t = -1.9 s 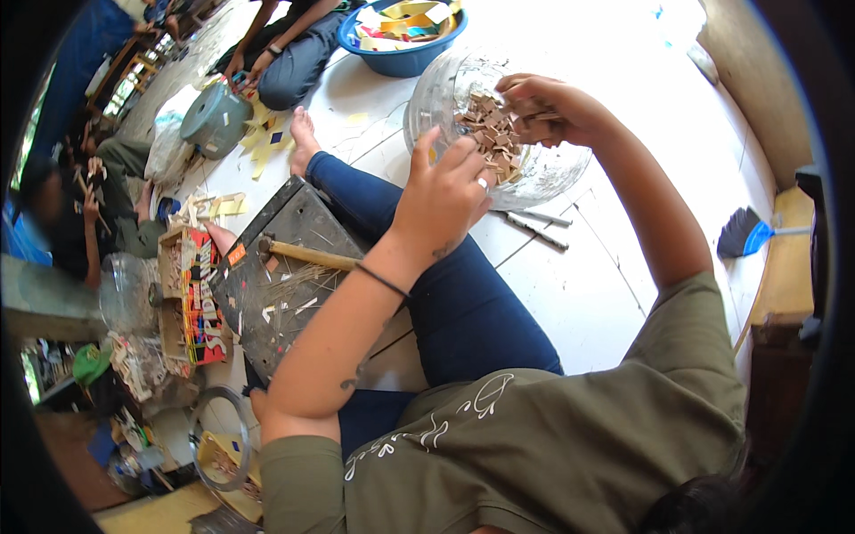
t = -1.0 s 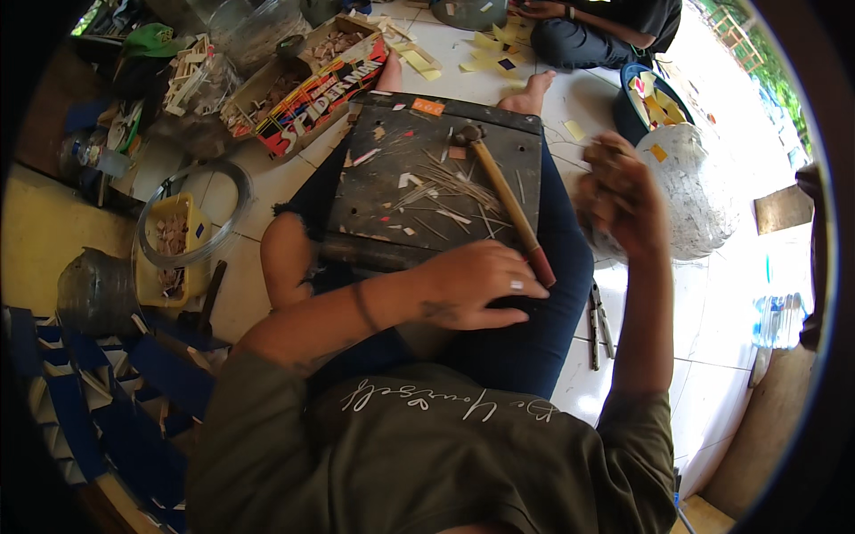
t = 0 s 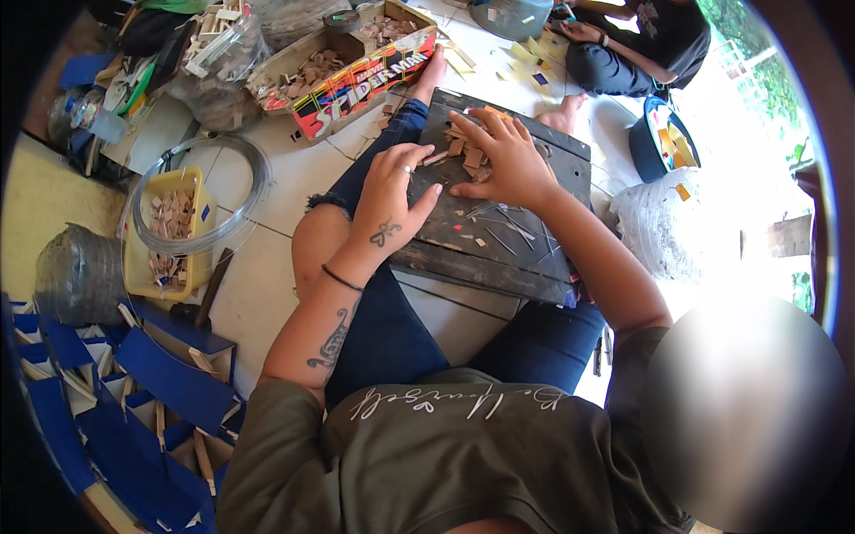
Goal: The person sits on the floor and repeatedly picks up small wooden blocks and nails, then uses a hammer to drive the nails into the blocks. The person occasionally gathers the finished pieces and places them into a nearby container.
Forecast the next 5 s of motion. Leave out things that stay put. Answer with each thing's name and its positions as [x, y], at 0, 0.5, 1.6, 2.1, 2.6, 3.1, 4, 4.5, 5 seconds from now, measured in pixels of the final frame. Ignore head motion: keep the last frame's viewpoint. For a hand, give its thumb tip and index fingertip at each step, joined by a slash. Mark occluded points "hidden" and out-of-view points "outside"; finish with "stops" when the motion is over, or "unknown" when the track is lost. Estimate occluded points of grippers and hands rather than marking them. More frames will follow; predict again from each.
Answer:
wooden-handled hammer: [552, 178] [552, 178] [552, 178] [552, 178] [552, 178] [552, 178] [565, 213] [538, 283] [540, 275]
thin metal nail: hidden hidden [505, 202] [490, 206] [474, 208] [466, 213] stops
left hand: [435, 187]/[431, 149] [480, 211]/[478, 186] [455, 222]/[453, 210] [455, 224]/[454, 211] [455, 224]/[452, 214] [457, 224]/[454, 214] [466, 211]/[458, 214] stops
right hand: [454, 190]/[452, 114] [520, 221]/[530, 210] [514, 206]/[519, 199] [498, 211]/[494, 189] [479, 209]/[482, 203] [473, 216]/[477, 210] [574, 253]/[580, 224] [556, 329]/[560, 283] [554, 320]/[559, 277]

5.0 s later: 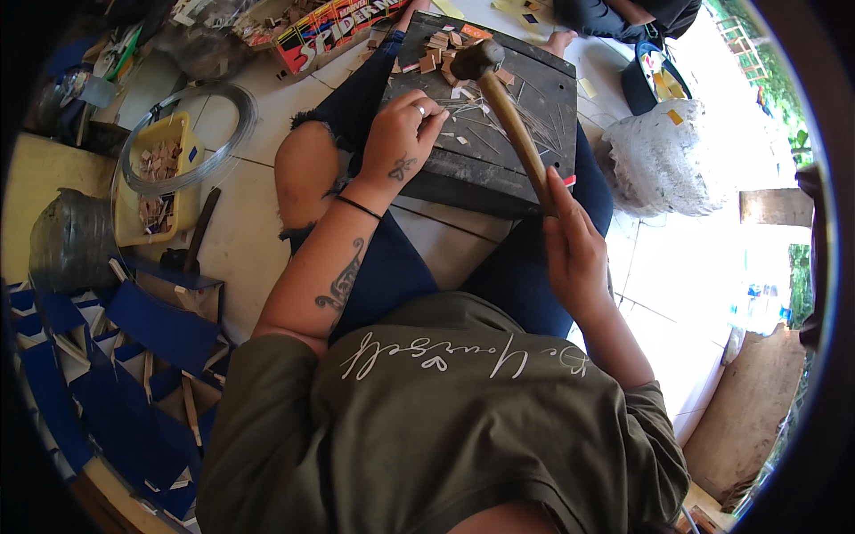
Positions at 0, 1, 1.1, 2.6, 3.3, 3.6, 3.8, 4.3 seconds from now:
wooden-handled hammer: [517, 133] [571, 111] [568, 110] [555, 110] stops
small wooden block: [442, 115] [351, 89] [311, 84] hidden hidden hidden hidden hidden
thin metal nail: hidden hidden hidden [503, 78] [439, 87] [434, 94] [434, 95] [430, 89]
left hand: [444, 116]/[437, 118] [341, 82]/[339, 83] [309, 77]/[309, 76] [423, 109]/[423, 102] [428, 113]/[424, 107] [428, 111]/[424, 105] [429, 112]/[426, 106] [435, 99]/[430, 98]
right hand: [545, 218]/[545, 165] [576, 153]/[582, 123] [575, 150]/[582, 121] [509, 83]/[505, 75] [445, 84]/[448, 76] [438, 91]/[441, 79] [440, 91]/[443, 81] [434, 93]/[436, 80]

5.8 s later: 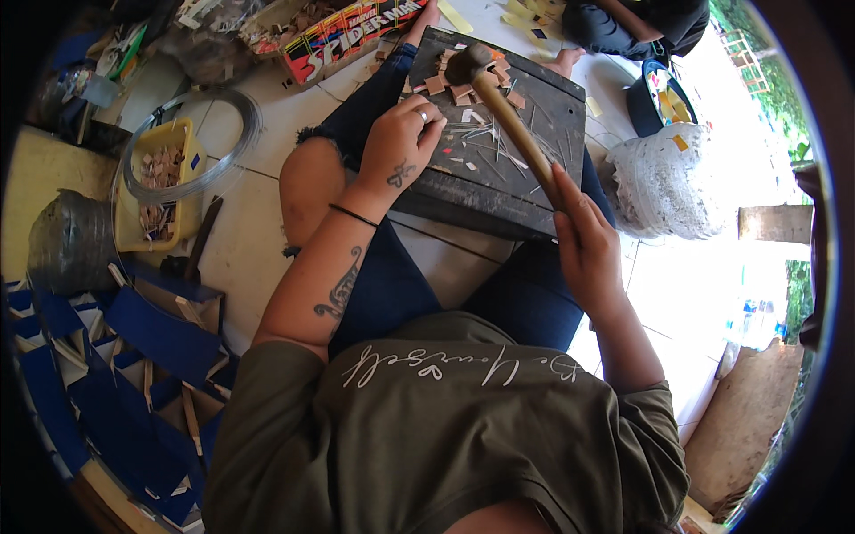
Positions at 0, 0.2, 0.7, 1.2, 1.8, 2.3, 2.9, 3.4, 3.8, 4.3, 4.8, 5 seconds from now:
wooden-handled hammer: [517, 136] [515, 138] [518, 137] [517, 141] [574, 137] [571, 143] stops
small wooden block: [441, 120] [442, 120] [441, 121] [441, 121] [343, 106] hidden hidden hidden hidden hidden hidden hidden
small wooden block: hidden hidden hidden hidden hidden [429, 88] [426, 93] [444, 121] [449, 130] [447, 126] [445, 119] [443, 127]
thin metal nail: hidden hidden hidden hidden hidden hidden [522, 133] [532, 113] [467, 112] [451, 114] [445, 110] [459, 110]
left hand: [442, 122]/[436, 122] [441, 123]/[435, 123] [441, 121]/[438, 121] [442, 122]/[437, 120] [335, 102]/[333, 102] [199, 102]/[188, 88] [427, 104]/[421, 89] [446, 131]/[442, 119] [449, 139]/[446, 131] [445, 133]/[443, 127] [445, 129]/[442, 123] [451, 136]/[441, 127]
right hand: [559, 213]/[560, 160] [558, 213]/[555, 160] [559, 209]/[557, 157] [556, 213]/[554, 160] [586, 181]/[591, 150] [520, 134]/[526, 118] [527, 136]/[534, 131] [539, 109]/[534, 107] [472, 116]/[469, 104] [459, 113]/[459, 102] [451, 114]/[447, 105] [468, 113]/[464, 101]

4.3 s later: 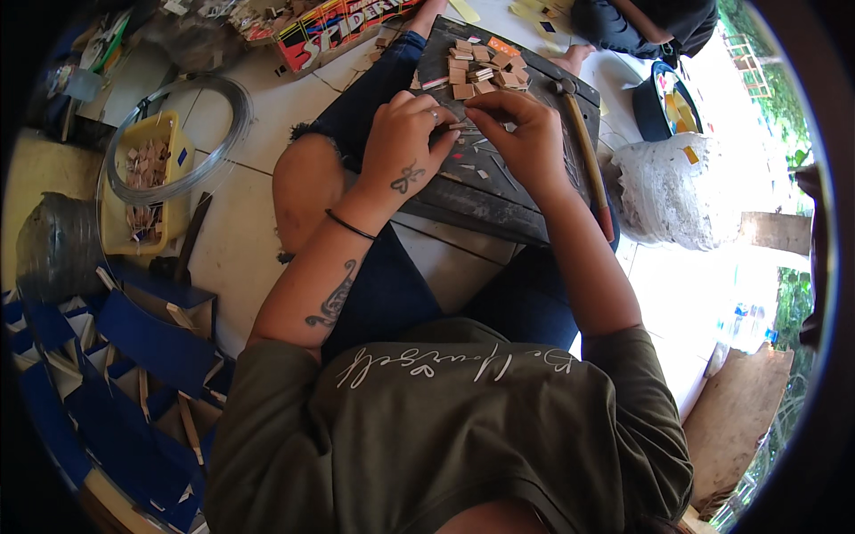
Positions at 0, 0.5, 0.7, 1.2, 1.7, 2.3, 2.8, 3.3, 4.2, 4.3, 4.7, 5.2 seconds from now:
wooden-handled hammer: [586, 152] [586, 152] [586, 152] [586, 152] [586, 152] [586, 152] [586, 152] [583, 140] [540, 161] [528, 172] [547, 154] [551, 151]
small wooden block: [456, 125] [454, 118] [451, 126] [450, 148] [454, 139] [453, 136] [453, 128] stops
thin metal nail: [464, 115] [457, 110] [471, 110] [483, 129] [467, 131] [461, 133] stops
left hand: [454, 134]/[453, 127] [454, 129]/[451, 123] [461, 138]/[451, 127] [449, 154]/[457, 136] [447, 146]/[446, 139] [448, 145]/[448, 137] [458, 136]/[453, 135] stops
right hand: [472, 115]/[473, 103] [463, 115]/[459, 104] [481, 115]/[477, 101] [490, 130]/[490, 114] [471, 128]/[477, 122] [468, 132]/[472, 124] [469, 132]/[476, 118] [589, 176]/[594, 148] [560, 233]/[562, 177] stops

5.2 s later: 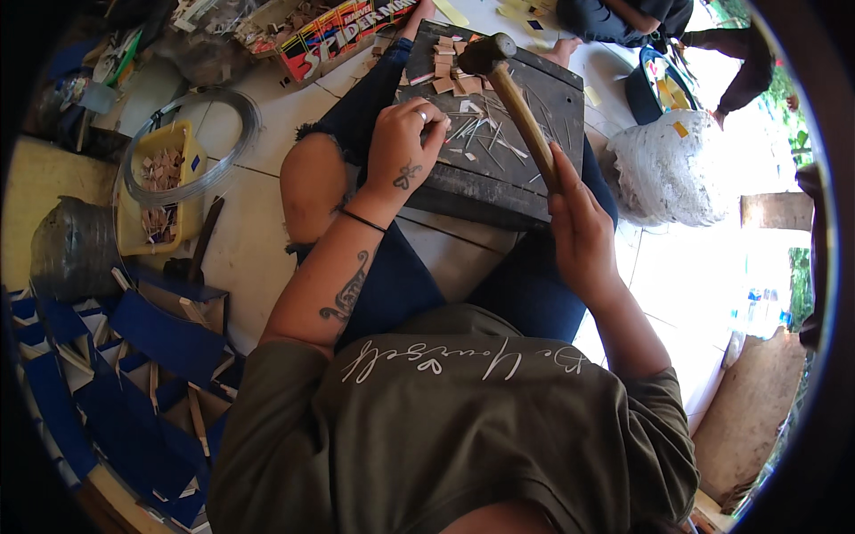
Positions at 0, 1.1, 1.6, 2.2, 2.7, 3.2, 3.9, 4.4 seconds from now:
wooden-handled hammer: [528, 125] [574, 126] [574, 126] [574, 126] [574, 126] [574, 126] [575, 125] [543, 135]
small wooden block: hidden hidden [440, 89] [453, 118] [457, 119] [457, 119] [461, 109] [461, 110]
thin metal nail: hidden hidden [538, 112] [491, 114] [463, 110] stops
left hand: [448, 124]/[440, 127] [216, 111]/[205, 92] [440, 94]/[439, 85] [454, 124]/[453, 118] [457, 128]/[454, 121] [457, 127]/[453, 121] [466, 113]/[459, 115] [461, 114]/[454, 115]
right hand: [546, 203]/[543, 147] [518, 122]/[522, 115] [540, 108]/[537, 97] [498, 113]/[499, 107] [469, 109]/[474, 103] [468, 110]/[472, 102] [585, 160]/[594, 141] [571, 212]/[569, 174]

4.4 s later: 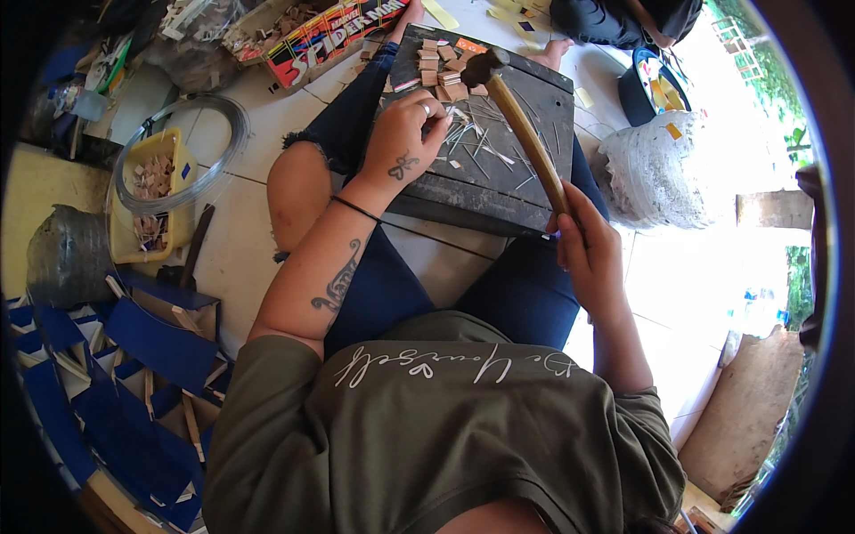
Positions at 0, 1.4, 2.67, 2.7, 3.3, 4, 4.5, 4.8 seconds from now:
wooden-handled hammer: [529, 142] [545, 129] [506, 88] stops
thin metal nail: hidden hidden hidden hidden [539, 143] [483, 122] [439, 121] [436, 122]
left hand: [446, 120]/[440, 121] [447, 120]/[437, 121] [139, 190]/[134, 191] [142, 189]/[137, 190] [421, 85]/[410, 74] [430, 135]/[427, 128] stops
right hand: [559, 219]/[556, 181] [558, 211]/[559, 164] [555, 135]/[563, 123] [553, 134]/[561, 123] [544, 141]/[548, 140] [496, 120]/[487, 112] [443, 120]/[450, 115] [441, 120]/[448, 115]

